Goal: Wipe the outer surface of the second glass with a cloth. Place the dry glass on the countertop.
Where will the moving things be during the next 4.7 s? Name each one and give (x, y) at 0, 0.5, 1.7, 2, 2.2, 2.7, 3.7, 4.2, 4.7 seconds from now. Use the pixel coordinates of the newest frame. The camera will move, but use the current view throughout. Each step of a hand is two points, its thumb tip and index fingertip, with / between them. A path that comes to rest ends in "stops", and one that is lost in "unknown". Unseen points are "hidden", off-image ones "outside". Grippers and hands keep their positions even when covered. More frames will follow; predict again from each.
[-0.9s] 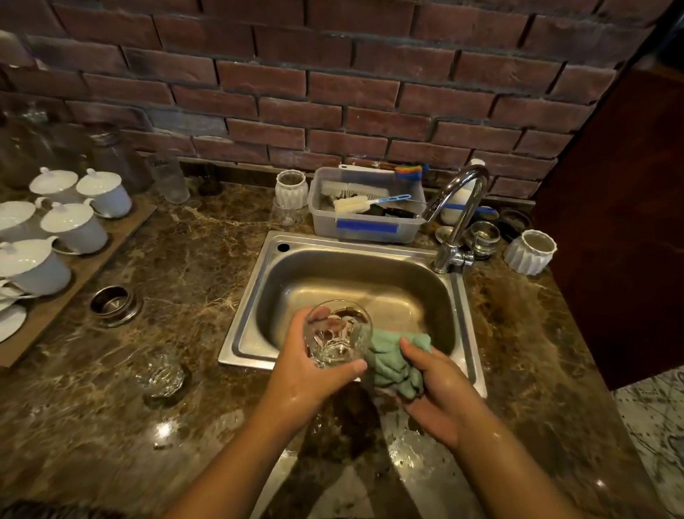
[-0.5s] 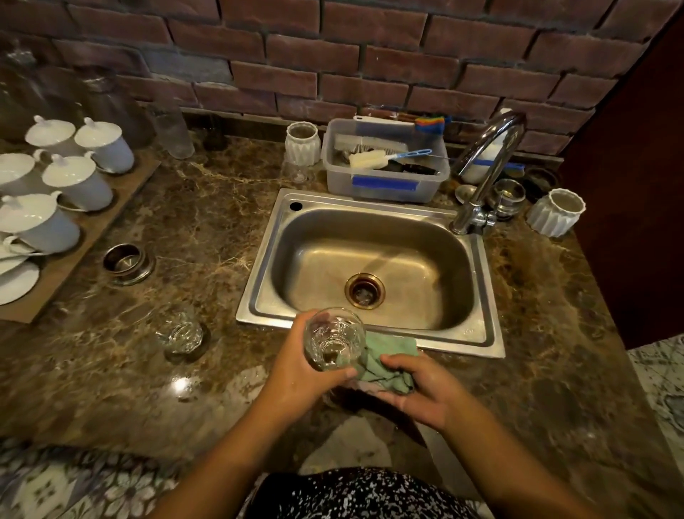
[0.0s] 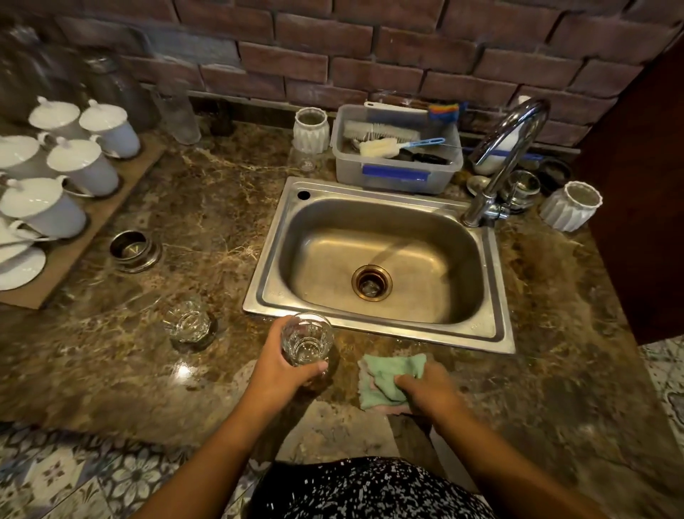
clear drinking glass: (307, 340) (306, 342) (300, 332) (300, 332) (300, 332) (300, 332) (300, 332) (290, 332) (292, 336)
clear drinking glass: (186, 319) (186, 319) (186, 319) (186, 319) (186, 319) (186, 319) (186, 319) (202, 322) (208, 320)
green cloth: (390, 382) (401, 383) (405, 385) (412, 386) (431, 388) (433, 393) (400, 396) stops
left hand: (325, 371)/(303, 323) (325, 372)/(302, 325) (312, 384)/(286, 355) (372, 368)/(377, 354) (405, 376)/(407, 343) (408, 397)/(402, 353) (223, 313)/(230, 295) (197, 339)/(207, 281) (189, 330)/(208, 299)
right hand: (399, 379)/(404, 371) (410, 379)/(434, 372) (410, 380)/(428, 376) (420, 370)/(428, 378) (423, 375)/(432, 378) (432, 403)/(431, 370) (284, 330)/(298, 296) (272, 358)/(278, 300) (280, 352)/(278, 311)

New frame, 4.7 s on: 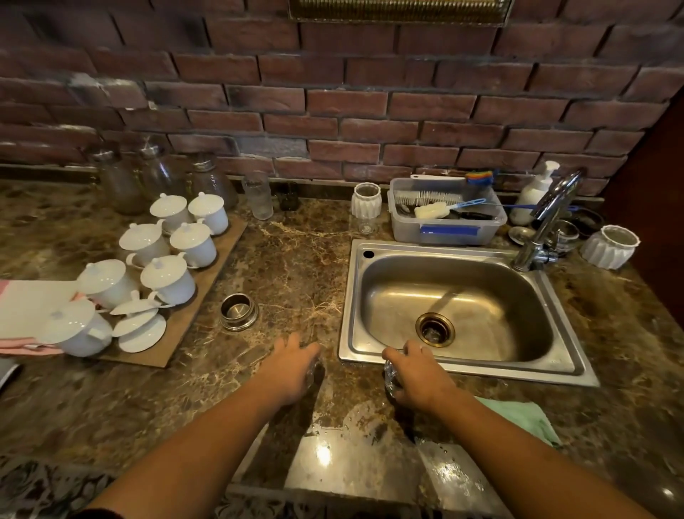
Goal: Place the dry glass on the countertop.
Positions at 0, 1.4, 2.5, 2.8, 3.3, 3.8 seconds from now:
clear drinking glass: (394, 378) outside (50, 454) (73, 424) (87, 401) (97, 395)
clear drinking glass: (306, 370) outside outside (28, 421) (68, 392) (83, 387)
left hand: (305, 377)/(316, 348) outside outside outside (24, 409)/(44, 360) (42, 402)/(61, 353)
right hand: (391, 392)/(382, 354) outside (15, 482)/(30, 420) (46, 445)/(61, 390) (62, 414)/(79, 366) (77, 407)/(92, 361)

